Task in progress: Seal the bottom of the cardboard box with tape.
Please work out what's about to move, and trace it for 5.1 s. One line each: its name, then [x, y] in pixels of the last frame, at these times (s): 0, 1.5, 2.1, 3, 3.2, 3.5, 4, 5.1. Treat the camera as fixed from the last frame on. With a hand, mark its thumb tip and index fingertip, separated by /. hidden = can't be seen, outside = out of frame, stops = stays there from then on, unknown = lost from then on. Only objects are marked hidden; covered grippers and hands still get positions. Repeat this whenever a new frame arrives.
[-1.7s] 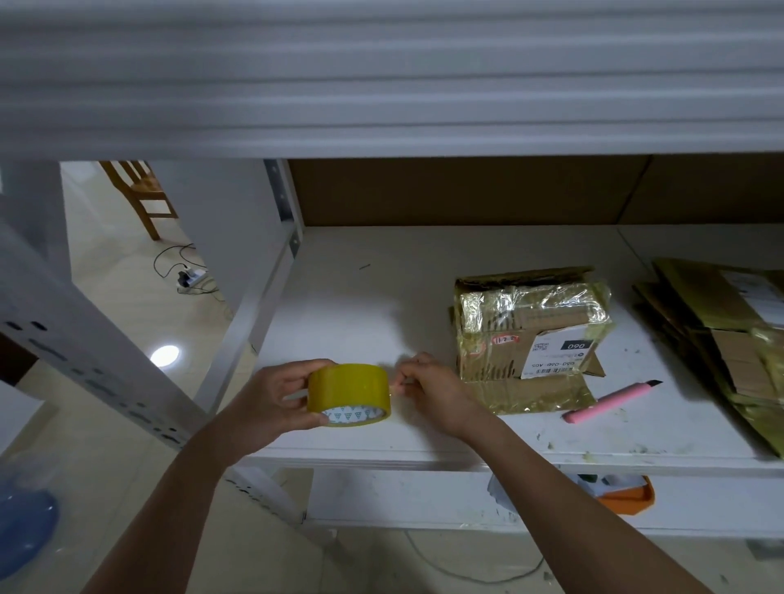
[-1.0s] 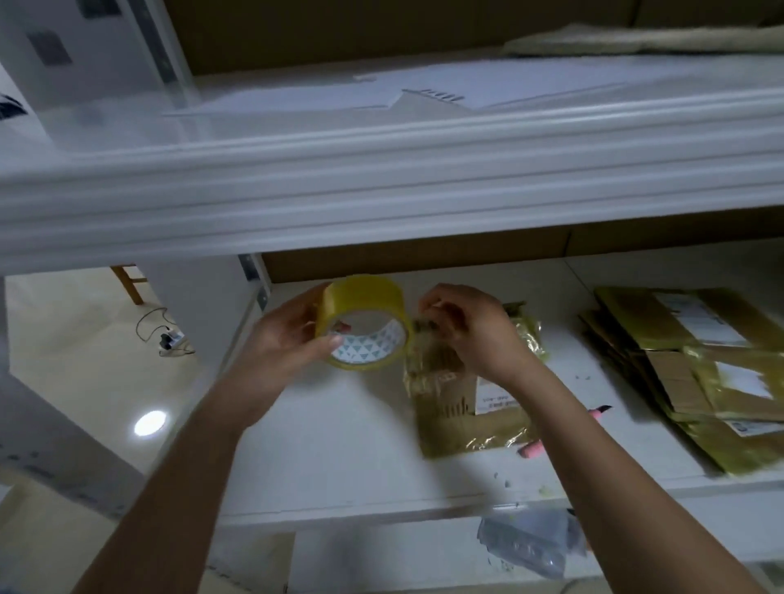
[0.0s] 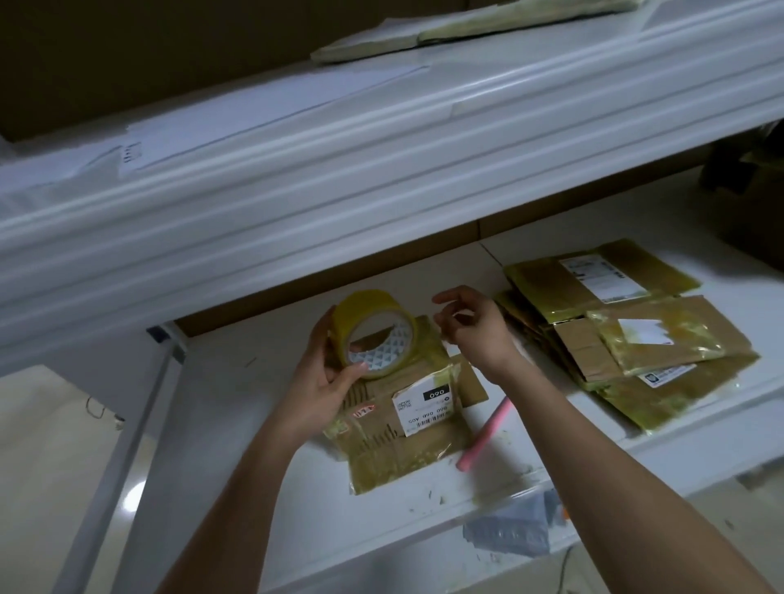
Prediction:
yellow tape roll: [372, 334] [385, 334] [339, 363] [261, 444] [256, 445] [272, 456] [289, 466] [315, 503]
small taped cardboard box: [399, 407] [398, 409] [385, 408] [366, 405] [361, 406] [361, 408] [361, 388] [346, 385]
left hand: [364, 363]/[343, 310] [373, 365]/[347, 311] [328, 366]/[320, 317] [284, 429]/[280, 397] [273, 431]/[273, 401] [283, 432]/[280, 408] [289, 431]/[290, 411] [317, 432]/[314, 439]
right hand: [442, 318]/[434, 305] [410, 398]/[427, 321] [401, 389]/[393, 326] [377, 399]/[376, 330] [378, 403]/[370, 335] [371, 422]/[367, 335] [297, 449]/[318, 379] [349, 415]/[327, 381]

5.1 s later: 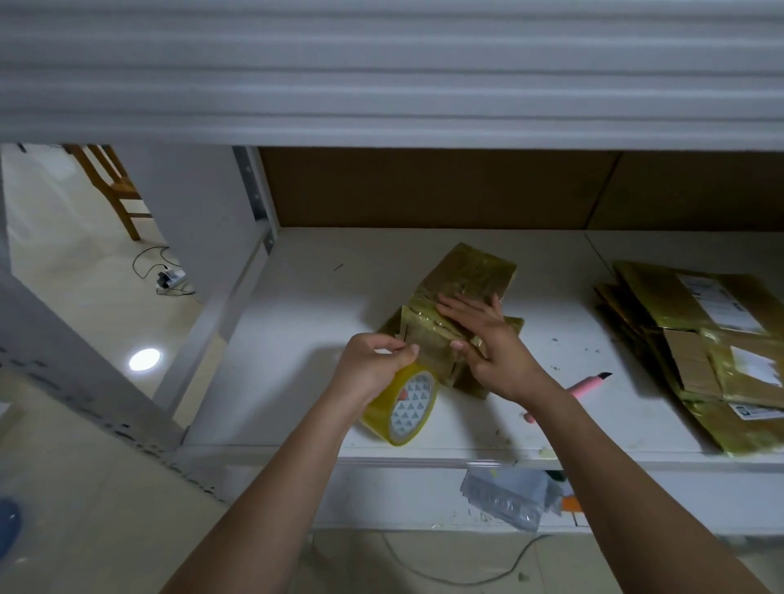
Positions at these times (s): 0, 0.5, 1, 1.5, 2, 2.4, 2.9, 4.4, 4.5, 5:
yellow tape roll: [401, 403] [393, 397] [398, 394] [392, 400] [391, 401] [392, 399] [395, 397] [372, 400] [371, 398] [387, 397]
pink utility knife: [571, 396] [571, 396] [550, 401] [499, 362] [464, 372] [490, 366] [555, 400] [566, 400] stops
left hand: [419, 344]/[412, 350] [415, 346]/[409, 352] [418, 337]/[409, 346] [398, 350]/[401, 352] [399, 351]/[396, 351] [403, 349]/[400, 352] [409, 347]/[406, 349] [386, 371]/[379, 360] [384, 375]/[379, 358] [399, 408]/[391, 356]
right hand: [453, 339]/[438, 303] [448, 349]/[449, 307] [579, 395]/[572, 391] [471, 343]/[467, 327] [435, 358]/[431, 359] [453, 363]/[463, 373] [547, 407]/[545, 379] [444, 342]/[432, 286] [432, 333]/[427, 292] [409, 370]/[414, 380]

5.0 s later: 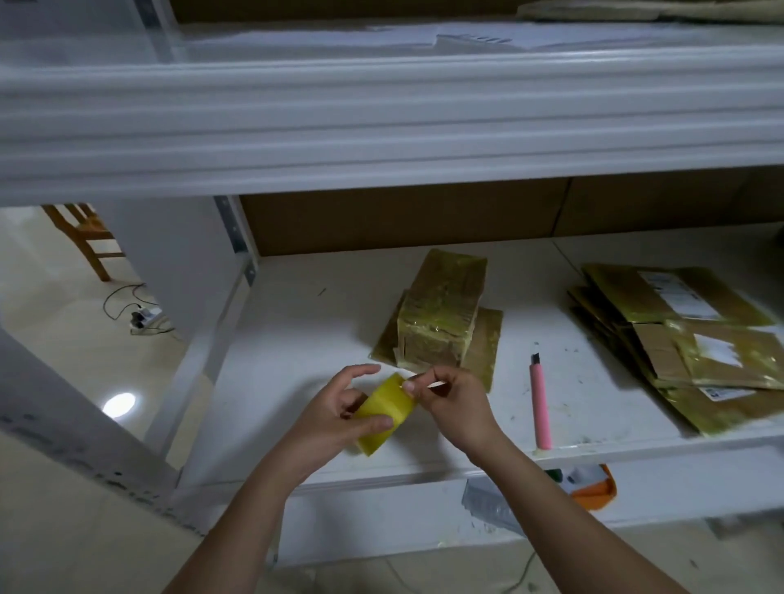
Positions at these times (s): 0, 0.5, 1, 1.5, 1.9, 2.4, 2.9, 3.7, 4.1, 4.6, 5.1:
yellow tape roll: [383, 414] [371, 414] [381, 420] [367, 374] [392, 372] [369, 356] [372, 350] [384, 369] [398, 379] [411, 387] [394, 402]
small taped cardboard box: [441, 312] [441, 312] [441, 312] [441, 312] [454, 313] [454, 322] [454, 322] [454, 322] [459, 322] [462, 313] [458, 319]
left hand: [396, 423]/[384, 373] [394, 385]/[379, 393] [367, 399]/[356, 409] [390, 338]/[397, 306] [408, 341]/[417, 318] [401, 323]/[411, 324] [407, 321]/[410, 324] [413, 340]/[418, 339] [429, 346]/[430, 350] [427, 347]/[437, 347] [418, 365]/[409, 379]
right hand: [402, 385]/[408, 394] [441, 382]/[445, 397] [454, 383]/[459, 398] [498, 324]/[506, 345] [526, 324]/[525, 342] [513, 329]/[516, 352] [511, 341]/[514, 358] [498, 339]/[504, 324] [467, 352]/[488, 308] [461, 324]/[453, 306] [462, 331]/[457, 307]

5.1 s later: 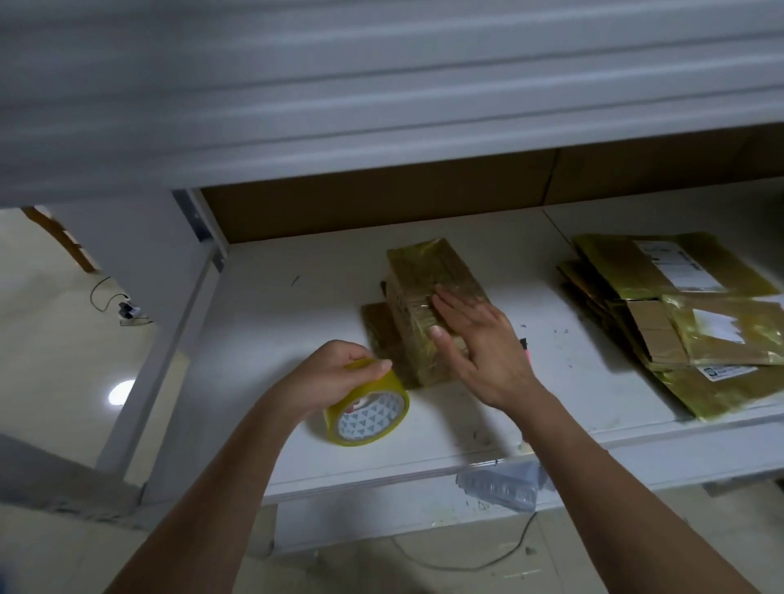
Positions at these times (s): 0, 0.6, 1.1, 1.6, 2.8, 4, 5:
yellow tape roll: [366, 404] [374, 408] [373, 410] [374, 420] [373, 420] [375, 420] [268, 432]
pink utility knife: [527, 355] [527, 355] [527, 355] [527, 355] [467, 398] [532, 393] [524, 401]
left hand: [391, 362]/[383, 376] [397, 349]/[399, 359] [413, 362]/[405, 368] [406, 362]/[400, 371] [399, 357]/[401, 369] [394, 357]/[391, 367] [305, 404]/[277, 404]
right hand: [435, 325]/[433, 295] [413, 338]/[431, 302] [421, 344]/[429, 298] [537, 314]/[526, 296] [426, 373]/[438, 377] [554, 398]/[535, 347] [338, 400]/[355, 421]

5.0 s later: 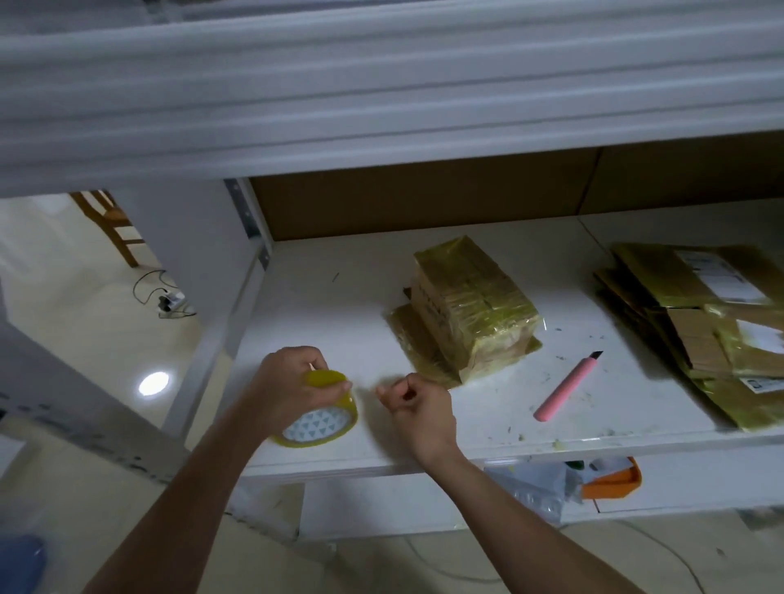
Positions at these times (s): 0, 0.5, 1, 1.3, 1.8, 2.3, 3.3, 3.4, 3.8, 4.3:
small taped cardboard box: [473, 309] [473, 309] [469, 308] [472, 307] [472, 311] [476, 313] [475, 310] [472, 310] [456, 329] [455, 319]
left hand: [351, 386]/[323, 385] [348, 351]/[343, 358] [443, 329]/[450, 292] [495, 345]/[502, 323] [483, 338]/[498, 315] [451, 351]/[485, 321] [482, 342]/[482, 316] [484, 330]/[482, 311] [436, 295]/[403, 260] [423, 290]/[409, 272]
right hand: [377, 388]/[393, 407] [380, 399]/[395, 372] [538, 311]/[531, 287] [511, 337]/[510, 312] [508, 330]/[511, 311] [541, 342]/[514, 312] [519, 332]/[513, 316] [520, 329]/[512, 317] [538, 303]/[544, 284] [495, 336]/[491, 306]

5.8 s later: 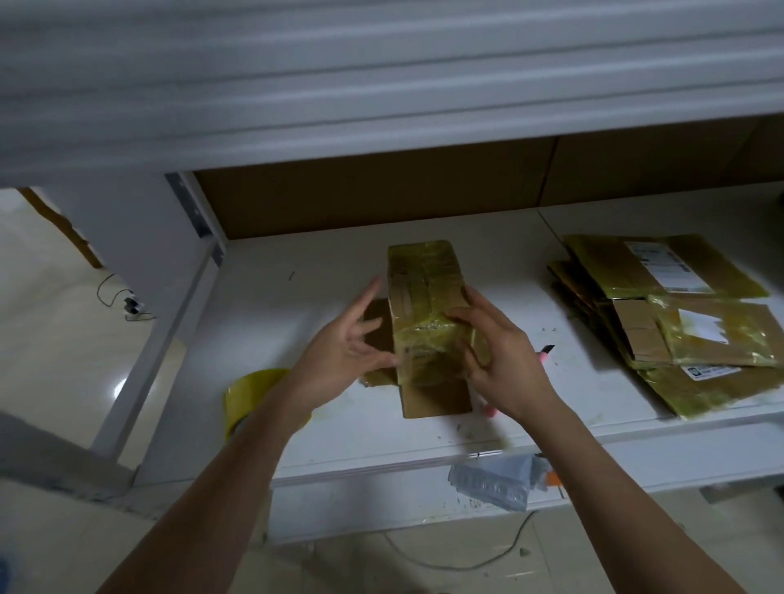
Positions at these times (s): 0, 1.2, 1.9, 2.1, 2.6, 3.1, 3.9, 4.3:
yellow tape roll: [263, 403] [242, 417] [238, 396] [272, 369] [335, 341] [351, 346] [373, 366] [377, 368]
left hand: [400, 352]/[385, 280] [272, 379]/[272, 380] [255, 401]/[252, 346] [289, 376]/[288, 322] [373, 317]/[379, 304] [383, 326]/[388, 321] [394, 331]/[396, 323] [399, 331]/[401, 324]
right hand: [458, 342]/[446, 310] [348, 379]/[346, 383] [348, 331]/[351, 335] [392, 311]/[388, 313] [491, 304]/[488, 305] [481, 319]/[478, 321] [472, 331]/[481, 295] [442, 326]/[450, 289]

